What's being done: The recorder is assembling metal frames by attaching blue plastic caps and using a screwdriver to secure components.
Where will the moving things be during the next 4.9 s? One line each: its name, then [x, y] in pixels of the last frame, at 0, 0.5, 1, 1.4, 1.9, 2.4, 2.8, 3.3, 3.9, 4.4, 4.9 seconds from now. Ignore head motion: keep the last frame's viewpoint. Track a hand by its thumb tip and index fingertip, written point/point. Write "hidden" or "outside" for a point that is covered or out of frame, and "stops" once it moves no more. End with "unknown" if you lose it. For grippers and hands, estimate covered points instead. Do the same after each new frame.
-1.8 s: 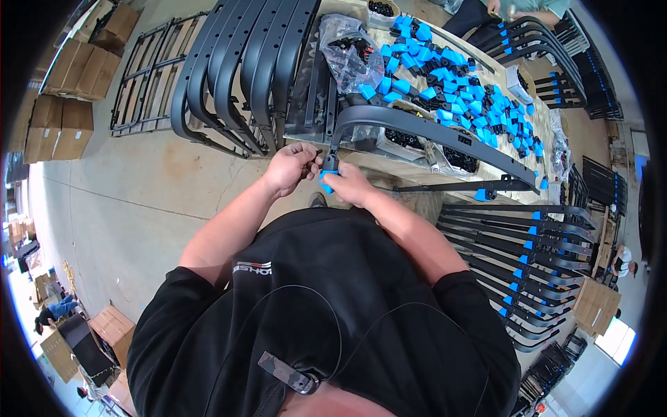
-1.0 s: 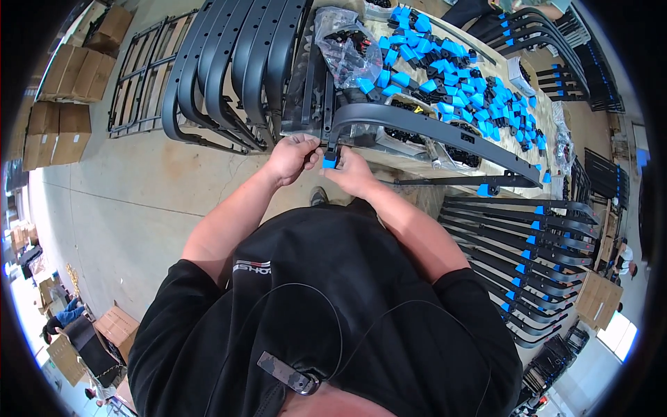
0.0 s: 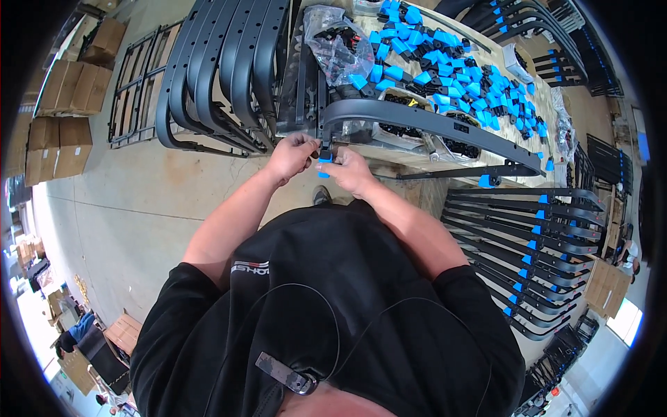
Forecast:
blue and black plastic cap: [324, 163] [323, 156] stops
left hand: [318, 142]/[317, 148] [319, 168]/[318, 153] [339, 182]/[340, 167] [338, 173]/[336, 165] [320, 156]/[315, 152] [322, 149]/[313, 153] stops
right hand: [318, 166]/[320, 158] [321, 164]/[324, 158] [357, 142]/[329, 159] [351, 153]/[333, 163] [336, 154]/[335, 150] [337, 148]/[334, 153] [336, 149]/[334, 147] [334, 142]/[334, 156] [333, 152]/[333, 145] [335, 140]/[333, 156] [333, 140]/[331, 147]

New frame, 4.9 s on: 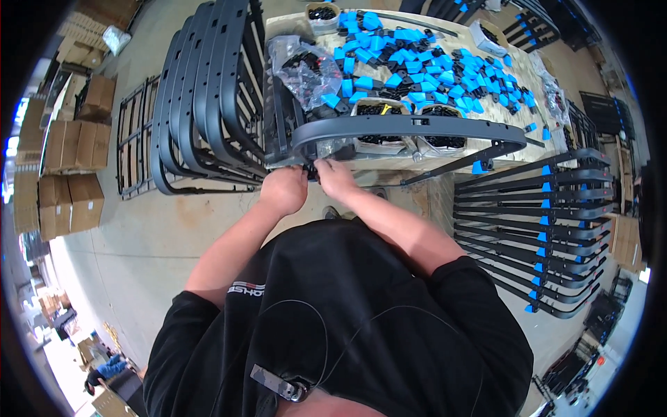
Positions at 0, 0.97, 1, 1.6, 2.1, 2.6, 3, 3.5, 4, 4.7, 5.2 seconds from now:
yellow and black T-handle screwdriver: [386, 109] [386, 109] [386, 109] [374, 121] [361, 133] [431, 170] [356, 182] [276, 176] [285, 160] [292, 165] [292, 167]
metal ratchet wrench: hidden hidden hidden hidden [385, 156] [415, 200] [359, 200] [381, 197] [420, 217] [402, 209] [354, 182]
left hand: [305, 174]/[298, 180] [309, 187]/[300, 196] [312, 191]/[304, 201] [415, 134]/[391, 137] [391, 156]/[386, 141] [419, 214]/[427, 186] [353, 213]/[345, 193] [274, 183]/[277, 177] [288, 158]/[286, 160] [291, 164]/[287, 163] [291, 164]/[289, 158]
right hand: [317, 162]/[319, 169] [402, 200]/[402, 202] [415, 210]/[415, 210] [454, 212]/[454, 211] [467, 226]/[464, 230] [422, 170]/[412, 178] [358, 207]/[371, 185] [373, 209]/[368, 198] [411, 226]/[410, 221] [396, 218]/[398, 217] [349, 189]/[355, 182]

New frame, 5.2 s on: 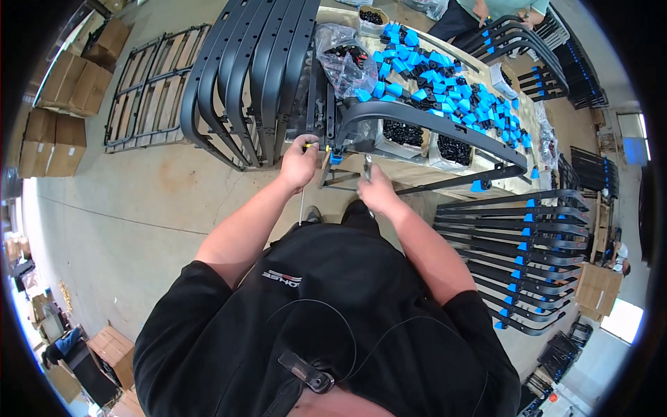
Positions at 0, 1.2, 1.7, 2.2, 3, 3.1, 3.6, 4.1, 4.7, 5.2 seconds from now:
yellow and black T-handle screwdriver: [311, 147] [310, 148] [309, 148] [311, 147] [311, 148] [309, 147] [311, 146] [307, 146] [304, 150] [307, 172]
metal ratchet wrench: [368, 175] [337, 187] [336, 172] [334, 193] [336, 174] [336, 194] [340, 185] [338, 182] [337, 175] [415, 201]
left hand: [318, 142]/[316, 136] [323, 145]/[318, 145] [322, 143]/[316, 144] [324, 144]/[319, 146] [323, 144]/[319, 148] [322, 144]/[318, 148] [324, 142]/[319, 145] [320, 148]/[307, 142] [319, 166]/[309, 164] [308, 182]/[304, 177]
right hand: [363, 180]/[368, 175] [334, 170]/[333, 174] [331, 173]/[333, 174] [333, 173]/[334, 175] [339, 175]/[343, 171] [335, 179]/[336, 182] [330, 183]/[337, 184] [329, 189]/[334, 179] [329, 177]/[336, 182] [405, 204]/[408, 205]

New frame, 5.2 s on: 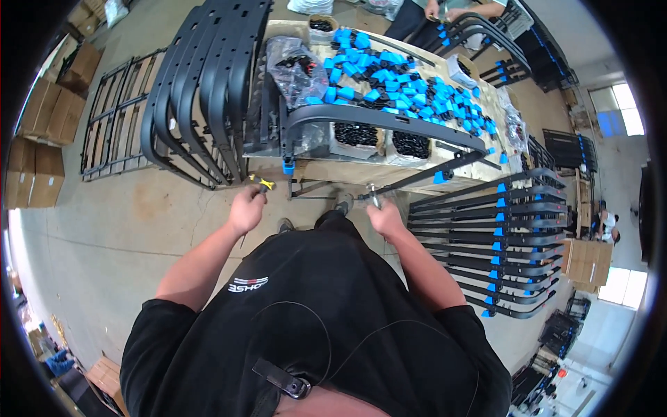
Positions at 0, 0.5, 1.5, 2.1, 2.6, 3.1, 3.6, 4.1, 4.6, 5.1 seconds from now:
yellow and black T-handle screwdriver: [264, 185] [422, 178] [451, 171] stops
metal ratchet wrench: [375, 200] [407, 177] [426, 187] [439, 190] [437, 175] [433, 200] [432, 203] [434, 197] [423, 188] [432, 203]
left hand: [265, 194]/[262, 190] [403, 194]/[394, 180] [440, 187]/[424, 167] [447, 183]/[443, 185] [446, 179]/[442, 185] [441, 197]/[435, 197] [438, 196]/[432, 198] [443, 202]/[435, 203] [429, 201]/[416, 189] [437, 199]/[433, 202]
right hand: [365, 204]/[369, 205] [414, 175]/[402, 171] [455, 168]/[450, 168] [454, 172]/[447, 174] [452, 171]/[445, 172] [446, 173]/[445, 175] stops

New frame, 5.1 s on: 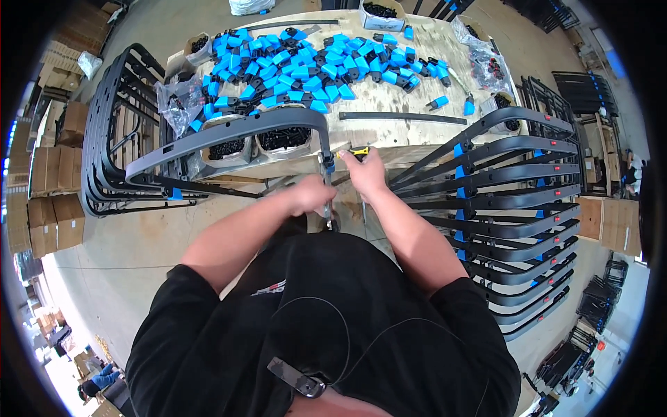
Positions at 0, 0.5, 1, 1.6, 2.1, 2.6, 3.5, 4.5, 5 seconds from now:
yellow and black T-handle screwdriver: [359, 152] [360, 152] [355, 152] [357, 154] [356, 152] [357, 155] [351, 150] [254, 151] [236, 137]
metal ratchet wrench: [326, 196] [318, 178] [323, 187] [322, 188] [326, 189] [326, 186] [253, 184] hidden hidden
left hand: [332, 190]/[329, 193] [334, 180]/[330, 191] [333, 192]/[325, 194] [331, 194]/[319, 194] [331, 187]/[319, 192] [333, 194]/[313, 181] [259, 174]/[258, 176] [214, 228]/[220, 230] [186, 190]/[178, 187]
right hand: [343, 153]/[358, 155] [345, 153]/[359, 156] [341, 153]/[357, 152] [342, 154]/[359, 154] [341, 153]/[358, 151] [339, 181]/[350, 184] [341, 157]/[352, 143] [242, 150]/[248, 149] [340, 170]/[358, 169]

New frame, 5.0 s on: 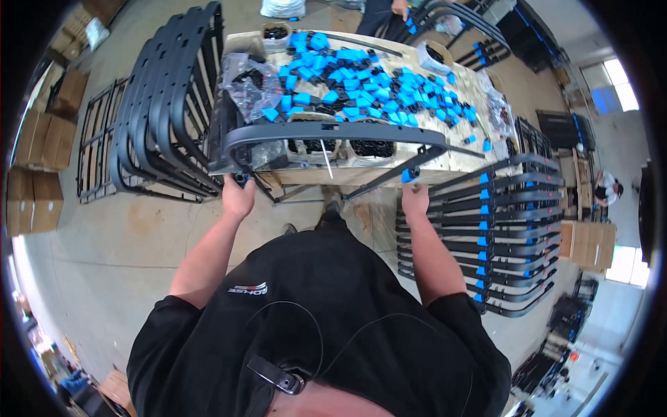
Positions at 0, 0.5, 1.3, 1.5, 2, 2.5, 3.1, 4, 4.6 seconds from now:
black metal frame: [336, 131] [339, 144] [343, 147] [336, 151] [337, 153] [333, 156] [341, 146] [329, 137] [329, 137]
blue and black plastic cap: [241, 179] [235, 180] [241, 193] [238, 184] [246, 186] [233, 191] [237, 183] [247, 180] [247, 180]
left hand: [252, 179]/[237, 174] [246, 178]/[239, 184] [252, 182]/[246, 191] [253, 187]/[244, 189] [258, 188]/[249, 178] [248, 192]/[233, 186] [253, 187]/[240, 174] [225, 190]/[215, 176] [255, 89]/[253, 85]
right hand: [404, 185]/[413, 186] [400, 181]/[409, 183] [417, 175]/[417, 185] [409, 180]/[415, 186] [408, 186]/[415, 187] [391, 189]/[399, 177] [407, 178]/[425, 167] [309, 82]/[312, 75] [306, 90]/[307, 86]

